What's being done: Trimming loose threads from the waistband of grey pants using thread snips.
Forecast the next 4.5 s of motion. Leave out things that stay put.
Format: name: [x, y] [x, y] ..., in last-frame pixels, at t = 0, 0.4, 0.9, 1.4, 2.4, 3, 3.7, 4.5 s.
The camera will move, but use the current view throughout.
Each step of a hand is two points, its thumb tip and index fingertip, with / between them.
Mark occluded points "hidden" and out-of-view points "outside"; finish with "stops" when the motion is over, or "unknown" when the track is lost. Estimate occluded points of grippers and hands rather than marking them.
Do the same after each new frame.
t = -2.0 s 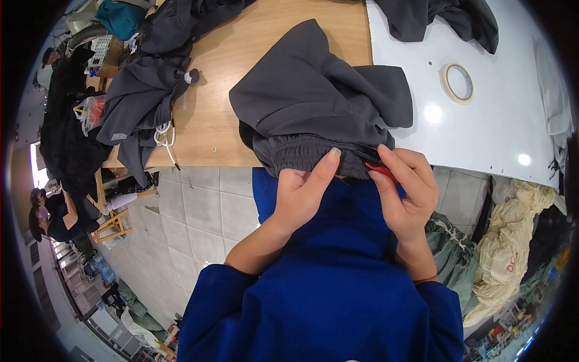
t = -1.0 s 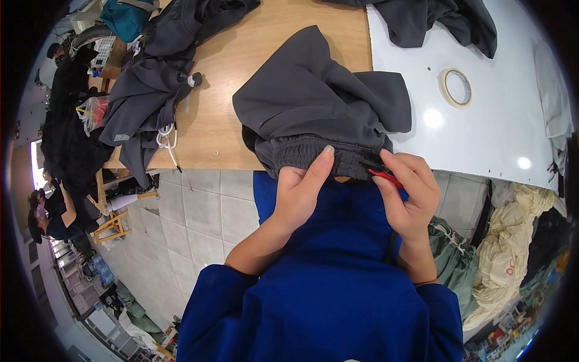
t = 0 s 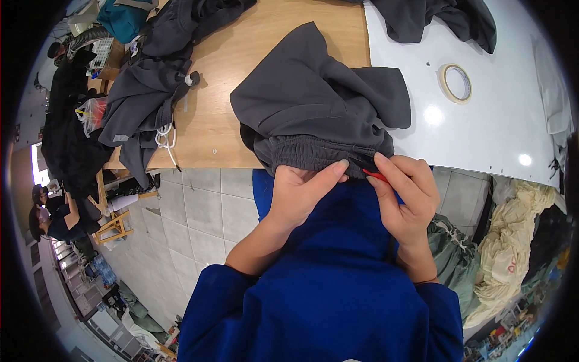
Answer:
left hand: [338, 168]/[341, 149] [341, 170]/[341, 147] [338, 173]/[345, 152] [320, 161]/[350, 153] [328, 158]/[353, 155] [347, 177]/[354, 165] [334, 168]/[355, 173] [324, 165]/[356, 162]

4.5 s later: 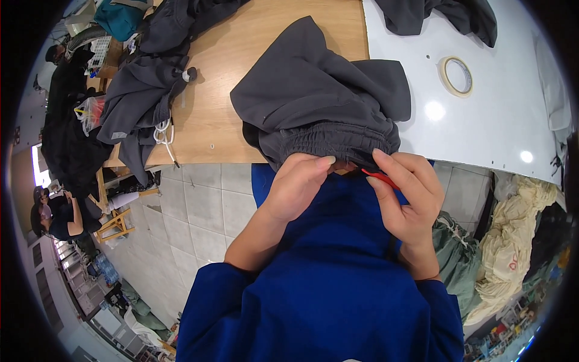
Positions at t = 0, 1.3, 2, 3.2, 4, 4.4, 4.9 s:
red thread snips: [375, 170] hidden [369, 169] [395, 168] [375, 170] [380, 167] [379, 166]
left hand: [321, 157]/[354, 154] [334, 164]/[342, 184] [338, 164]/[333, 192] [322, 154]/[350, 140] [333, 152]/[355, 137] [339, 157]/[356, 140] [338, 162]/[356, 148]

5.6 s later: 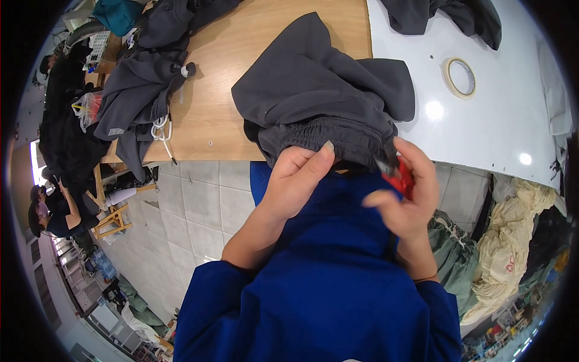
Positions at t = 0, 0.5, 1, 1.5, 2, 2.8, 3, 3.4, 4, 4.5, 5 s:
grey pants: [318, 96] [322, 93] [321, 112] [331, 119] [327, 120] [323, 112] [324, 116] [324, 120] [324, 122] [324, 111] [324, 103]
red thread snips: [397, 174] [410, 146] [387, 157] [430, 159] [446, 144] [374, 150] [388, 149] [397, 152] [368, 162] [373, 151] [376, 148]
left hand: [328, 162]/[350, 152] [345, 166]/[347, 113] [334, 136]/[355, 138] [322, 139]/[351, 139] [331, 142]/[347, 141] [340, 152]/[345, 138] [341, 154]/[346, 140] [342, 178]/[352, 151] [334, 158]/[343, 149] [347, 142]/[358, 135] [355, 131]/[362, 127]
right hand: [369, 183]/[387, 144] [380, 138]/[373, 140] [363, 148]/[369, 123] [392, 149]/[400, 125] [426, 131]/[418, 137] [373, 162]/[377, 131] [382, 156]/[387, 126] [392, 160]/[395, 132] [367, 176]/[371, 144] [373, 164]/[376, 133] [372, 156]/[376, 129]

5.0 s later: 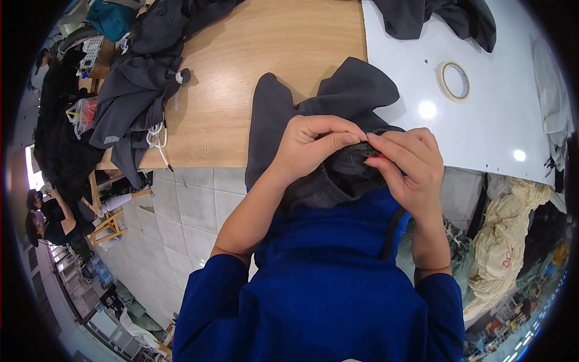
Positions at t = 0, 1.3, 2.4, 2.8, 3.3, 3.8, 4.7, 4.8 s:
grey pants: [320, 110] [326, 138] [322, 141] [322, 142] [318, 137] [324, 131] [320, 147] [320, 147]
red thread snips: [372, 155] [367, 136] [344, 134] [344, 132] [364, 122] [362, 138] [339, 140] [339, 141]
left hand: [351, 138]/[358, 135] [329, 130]/[328, 119] [322, 125]/[319, 123] [324, 123]/[321, 121] [309, 125]/[311, 109] [329, 142]/[330, 139] [318, 133]/[321, 128] [319, 133]/[321, 128]
right hand: [368, 162]/[372, 136] [367, 144]/[368, 124] [344, 139]/[343, 125] [343, 137]/[342, 125] [363, 129]/[364, 115] [362, 146]/[362, 129] [341, 146]/[341, 133] [342, 146]/[341, 133]

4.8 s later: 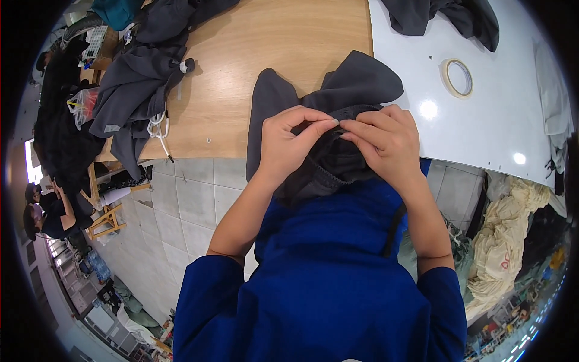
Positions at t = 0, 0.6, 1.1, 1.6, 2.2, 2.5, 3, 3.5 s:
red thread snips: [345, 131] [347, 132] [384, 115] [394, 128] [390, 126] [383, 125] [380, 125] [376, 124]
left hand: [324, 124]/[327, 119] [326, 121]/[328, 116] [267, 77]/[259, 65] [349, 134]/[349, 129] [335, 112]/[346, 101] [336, 123]/[338, 117] [330, 109]/[337, 93] [330, 111]/[330, 111]
right hand: [347, 137]/[347, 124] [350, 138]/[350, 125] [385, 124]/[386, 110] [388, 131]/[391, 114] [381, 130]/[383, 114] [374, 128]/[375, 113] [371, 129]/[371, 115] [367, 127]/[369, 113]

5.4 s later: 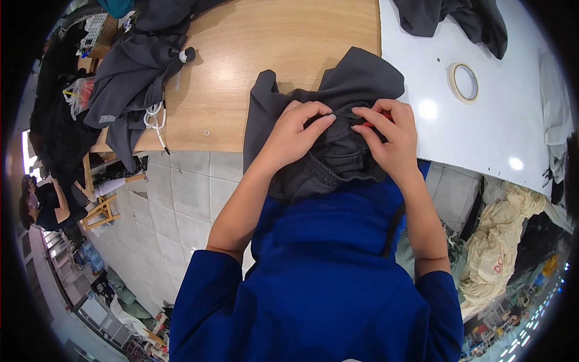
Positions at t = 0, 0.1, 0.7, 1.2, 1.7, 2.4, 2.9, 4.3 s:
red thread snips: [364, 119] [364, 119] [365, 123] [363, 121] [365, 133] [390, 146] [377, 136] [367, 135]
left hand: [330, 118]/[327, 116] [332, 119]/[331, 119] [333, 116]/[333, 117] [335, 117]/[334, 112] [335, 123]/[338, 111] [351, 137]/[356, 131] [346, 128]/[348, 126] [350, 123]/[351, 121]
right hand: [361, 126]/[361, 111] [360, 128]/[360, 112] [359, 130]/[361, 113] [359, 126]/[359, 114] [359, 136]/[363, 120] [375, 146]/[381, 134] [379, 142]/[384, 125] [368, 141]/[370, 128]

